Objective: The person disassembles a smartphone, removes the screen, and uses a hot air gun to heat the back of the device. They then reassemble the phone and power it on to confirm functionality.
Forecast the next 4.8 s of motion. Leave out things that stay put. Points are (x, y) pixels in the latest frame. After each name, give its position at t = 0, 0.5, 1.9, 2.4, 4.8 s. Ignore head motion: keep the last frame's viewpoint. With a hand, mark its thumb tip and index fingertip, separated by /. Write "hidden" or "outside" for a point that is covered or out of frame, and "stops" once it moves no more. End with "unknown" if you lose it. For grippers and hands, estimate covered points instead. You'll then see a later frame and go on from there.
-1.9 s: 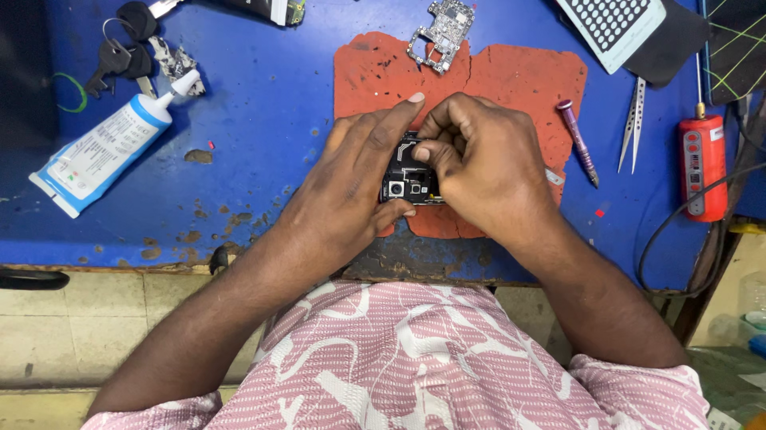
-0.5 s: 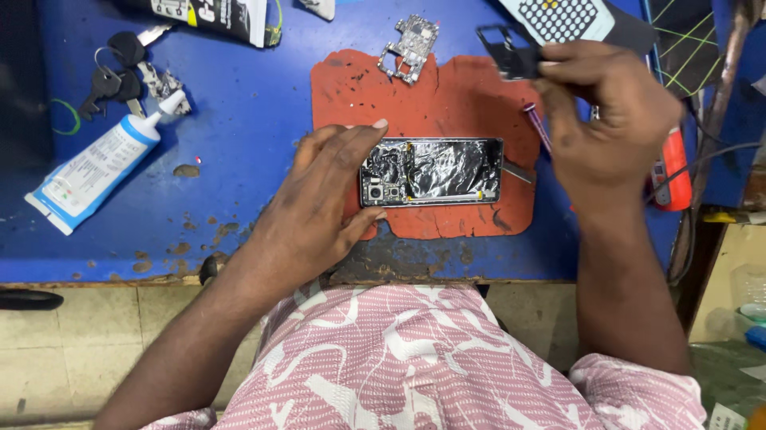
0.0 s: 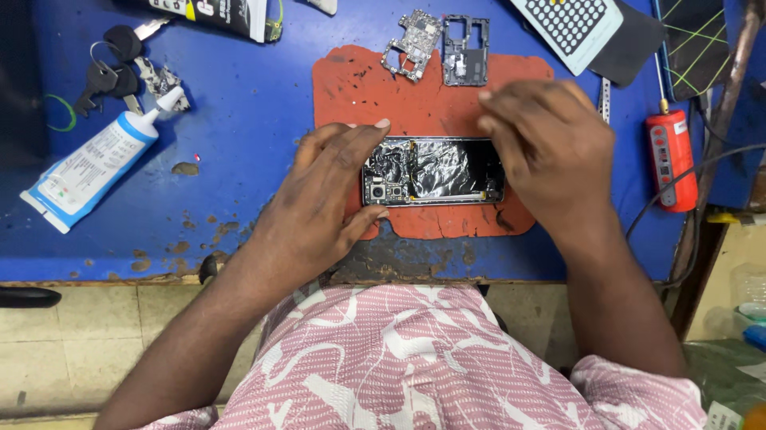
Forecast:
thin black film sheet: (438, 167) (436, 169) (442, 174) (473, 141) hidden
left hand: (383, 220)/(381, 127) (384, 216)/(382, 125) (386, 217)/(377, 123) (385, 185)/(368, 93) unknown
right hand: (481, 121)/(488, 99) (451, 185)/(480, 149) (448, 175)/(458, 169) (501, 152)/(517, 141) unknown

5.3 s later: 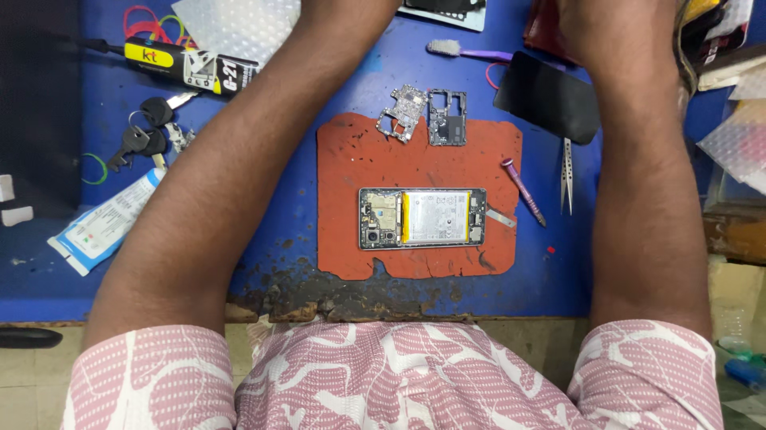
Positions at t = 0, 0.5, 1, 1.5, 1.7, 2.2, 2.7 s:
purple precision screwdriver: (523, 191) (523, 191) (523, 191) (520, 163) (518, 150) (434, 157) (410, 142)
right hand: outside (510, 88)/(503, 80) (485, 112)/(484, 97) (521, 187)/(530, 142) (510, 154)/(540, 126) (442, 156)/(453, 140) (426, 150)/(428, 137)

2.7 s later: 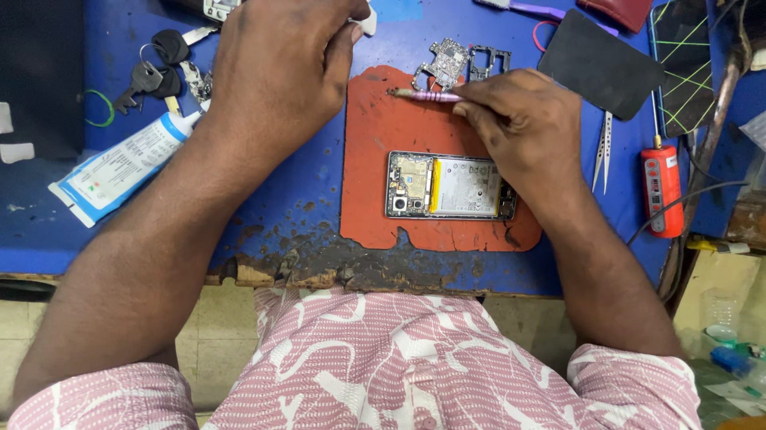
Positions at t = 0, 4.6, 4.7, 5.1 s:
purple precision screwdriver: (440, 97) (566, 72) (566, 72) (663, 45)
right hand: (459, 107)/(463, 91) (508, 95)/(523, 86) (508, 94)/(524, 86) (561, 66)/(579, 53)

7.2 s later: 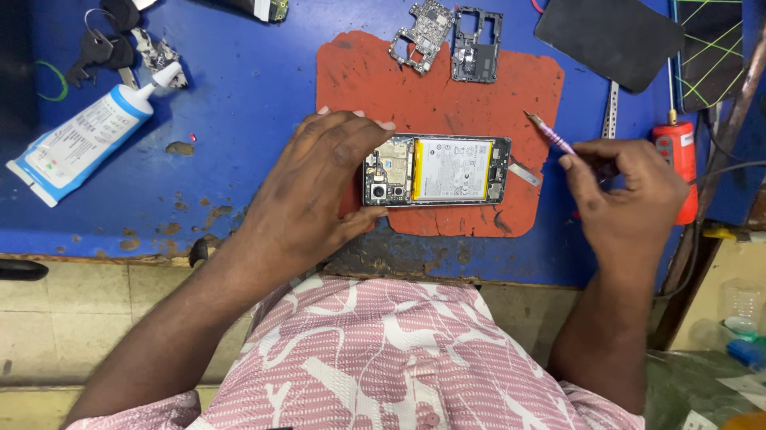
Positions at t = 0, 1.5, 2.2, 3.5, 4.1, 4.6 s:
purple precision screwdriver: (560, 143) hidden hidden (581, 141) stops
left hand: (381, 219)/(383, 132) (365, 196)/(378, 118) (361, 192)/(377, 114) (374, 201)/(385, 110) (377, 207)/(395, 109) (377, 205)/(383, 107)
right hand: (570, 154)/(586, 152) (444, 168)/(423, 153) (422, 146)/(396, 140) (422, 215)/(415, 204) (407, 211)/(392, 197) (478, 188)/(450, 179)

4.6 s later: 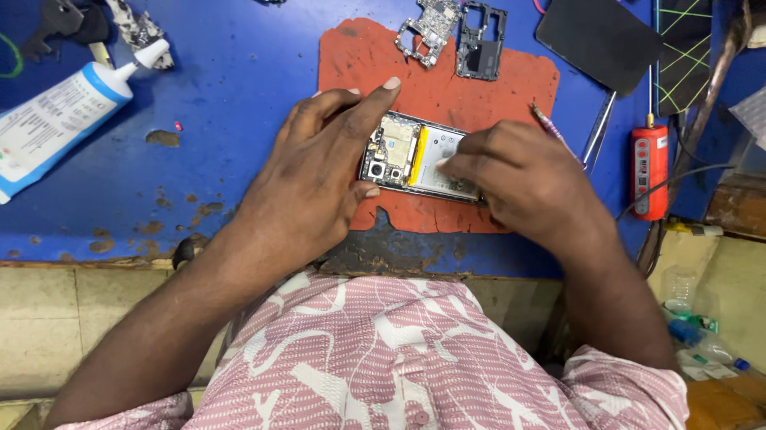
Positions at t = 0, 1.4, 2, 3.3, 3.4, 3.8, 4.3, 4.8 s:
smartphone with open back: (425, 158) (425, 158) (444, 158) outside outside outside outside outside
left hand: (372, 189)/(388, 84) (376, 191)/(393, 84) (378, 176)/(419, 84) outside outside outside stops
right hand: (473, 173)/(447, 163) (441, 164)/(421, 137) (438, 191)/(438, 140) (523, 39)/outside (521, 40)/outside (524, 42)/outside (533, 40)/outside (527, 42)/outside

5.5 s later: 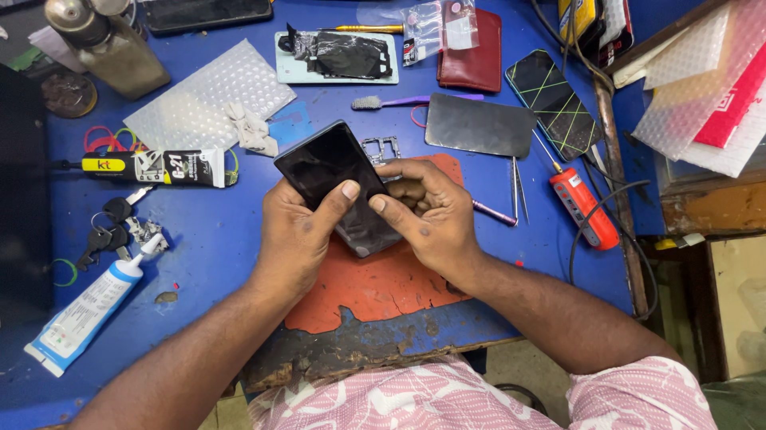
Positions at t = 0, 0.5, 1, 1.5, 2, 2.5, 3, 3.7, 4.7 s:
smartphone with open back: (341, 188) (342, 187) (341, 188) (341, 187) (342, 189) (341, 189) (341, 190) (335, 188) (363, 154)
left hand: (351, 187)/(350, 174) (352, 186)/(351, 174) (351, 187)/(350, 174) (351, 187)/(353, 175) (353, 187)/(356, 178) (353, 187)/(358, 178) (352, 188)/(355, 178) (346, 187)/(342, 178) (326, 187)/(348, 171)
right hand: (380, 203)/(382, 170) (379, 203)/(382, 171) (379, 202)/(382, 171) (380, 202)/(382, 171) (381, 202)/(383, 172) (380, 202)/(382, 171) (380, 201)/(382, 170) (362, 231)/(360, 185) (382, 204)/(371, 169)

